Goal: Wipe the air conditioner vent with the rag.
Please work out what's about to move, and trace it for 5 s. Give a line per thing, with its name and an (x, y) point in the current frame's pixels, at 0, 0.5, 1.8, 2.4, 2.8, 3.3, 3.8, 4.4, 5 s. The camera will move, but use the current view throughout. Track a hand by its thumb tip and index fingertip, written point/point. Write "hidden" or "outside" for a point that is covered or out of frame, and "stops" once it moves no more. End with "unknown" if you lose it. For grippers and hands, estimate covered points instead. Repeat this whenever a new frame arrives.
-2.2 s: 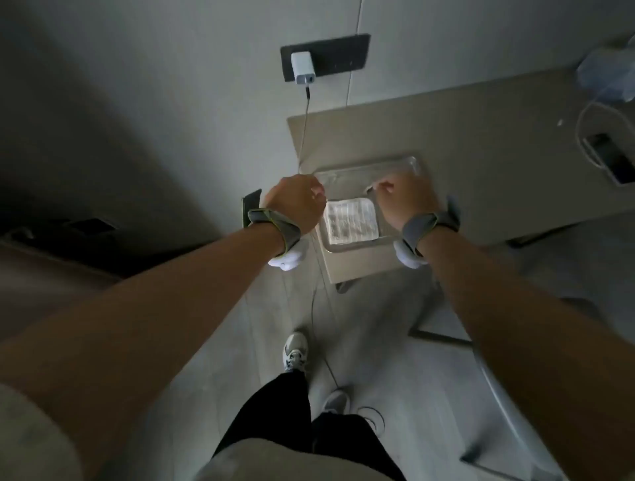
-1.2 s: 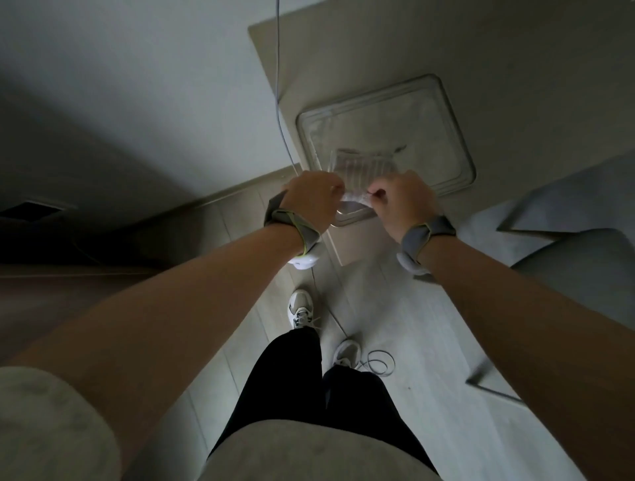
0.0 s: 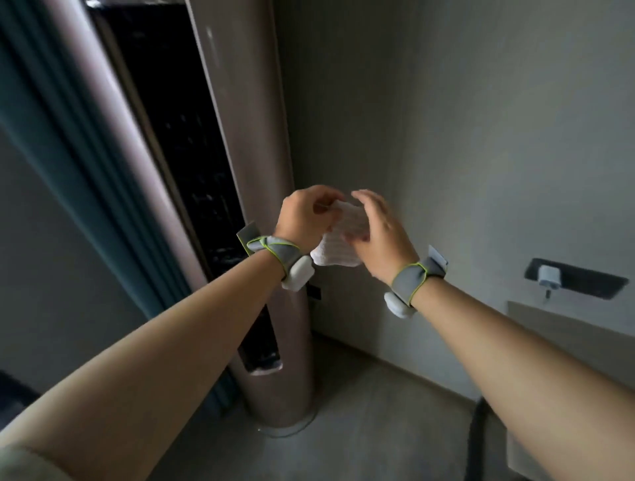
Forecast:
light striped rag: (339, 236) (207, 189) (180, 132) (203, 188) (175, 124) (184, 147) (194, 172) (138, 103) (185, 189)
left hand: (332, 213)/(345, 202) (203, 152)/(198, 130) (140, 119)/(103, 75) (149, 133)/(105, 76) (150, 135)/(104, 77) (150, 135)/(105, 78) (153, 137)/(105, 78) (152, 139)/(101, 77) (152, 138)/(105, 81)
right hand: (349, 236)/(352, 197) (220, 173)/(212, 158) (186, 113)/(183, 108) (215, 180)/(207, 179) (182, 105)/(181, 104) (193, 130)/(191, 131) (207, 160)/(202, 159) (147, 81)/(146, 75) (197, 180)/(190, 175)

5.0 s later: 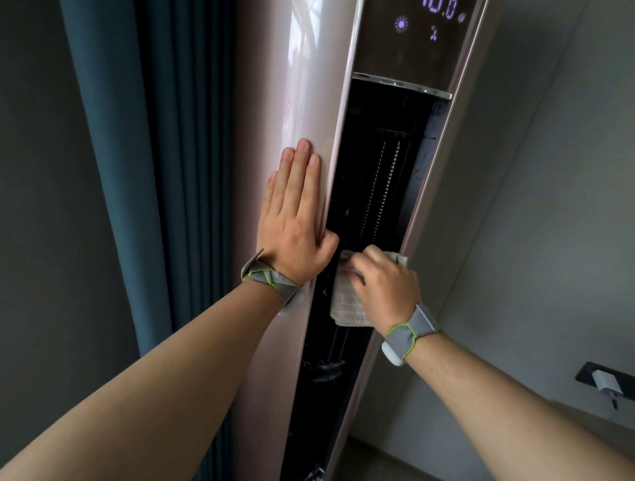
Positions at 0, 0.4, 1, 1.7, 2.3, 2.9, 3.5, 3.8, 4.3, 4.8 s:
light striped rag: (351, 293) (361, 246) (354, 262) (360, 229) (338, 281) (352, 210) (344, 290) (374, 301) (355, 326) (340, 383)
left hand: (327, 226)/(308, 154) (326, 231)/(308, 156) (326, 230)/(306, 157) (324, 229)/(306, 157) (327, 228)/(307, 159) (325, 231)/(307, 161) (326, 231)/(307, 162) (327, 228)/(307, 162) (320, 304)/(301, 259) (302, 307)/(306, 275)
right hand: (351, 277)/(355, 274) (361, 221)/(364, 218) (358, 240)/(358, 237) (358, 205)/(358, 202) (336, 257)/(343, 256) (353, 176)/(349, 171) (346, 262)/(344, 262) (374, 276)/(372, 268) (359, 303)/(353, 294) (341, 369)/(334, 360)

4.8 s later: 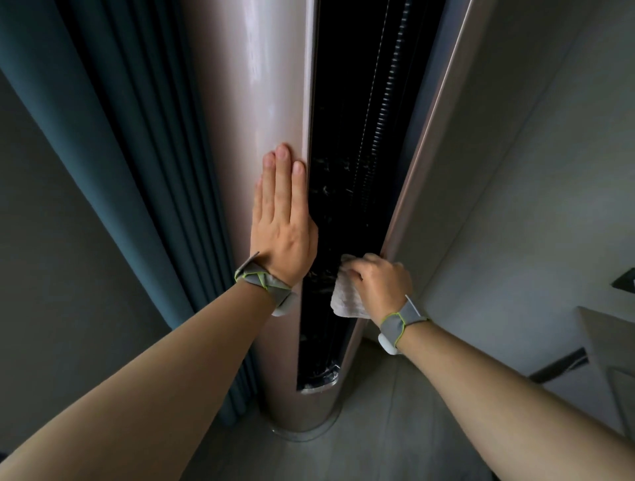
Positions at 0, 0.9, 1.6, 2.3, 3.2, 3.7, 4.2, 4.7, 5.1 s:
light striped rag: (348, 292) (365, 234) (352, 281) (339, 261) (342, 223) (336, 293) (333, 237) (327, 263) (322, 299)
left hand: (296, 208)/(293, 159) (296, 213)/(291, 163) (298, 210)/(291, 165) (297, 216)/(294, 164) (294, 217)/(292, 166) (298, 214)/(294, 166) (298, 213)/(289, 168) (300, 216)/(294, 171) (299, 217)/(293, 172)
right hand: (349, 278)/(341, 269) (374, 207)/(371, 202) (355, 259)/(349, 257) (341, 242)/(333, 230) (343, 188)/(340, 179) (336, 280)/(329, 271) (334, 211)/(333, 214) (323, 242)/(317, 236) (315, 279)/(309, 270)

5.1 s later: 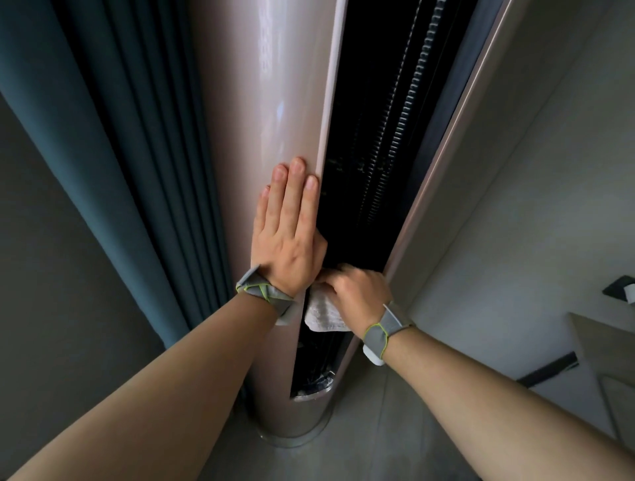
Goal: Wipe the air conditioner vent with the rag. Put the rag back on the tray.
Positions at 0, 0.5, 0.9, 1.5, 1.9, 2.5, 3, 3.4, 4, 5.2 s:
light striped rag: (326, 307) (341, 227) (329, 303) (354, 230) (395, 260) outside outside outside outside outside
left hand: (308, 221)/(306, 172) (310, 219)/(305, 172) (310, 222)/(308, 172) (306, 225)/(304, 174) (358, 242)/(359, 187) outside outside outside outside (623, 424)/(619, 419)
right hand: (320, 287)/(313, 277) (340, 196)/(344, 200) (325, 293)/(324, 284) (354, 203)/(353, 205) (409, 240)/(396, 220) outside outside outside outside outside

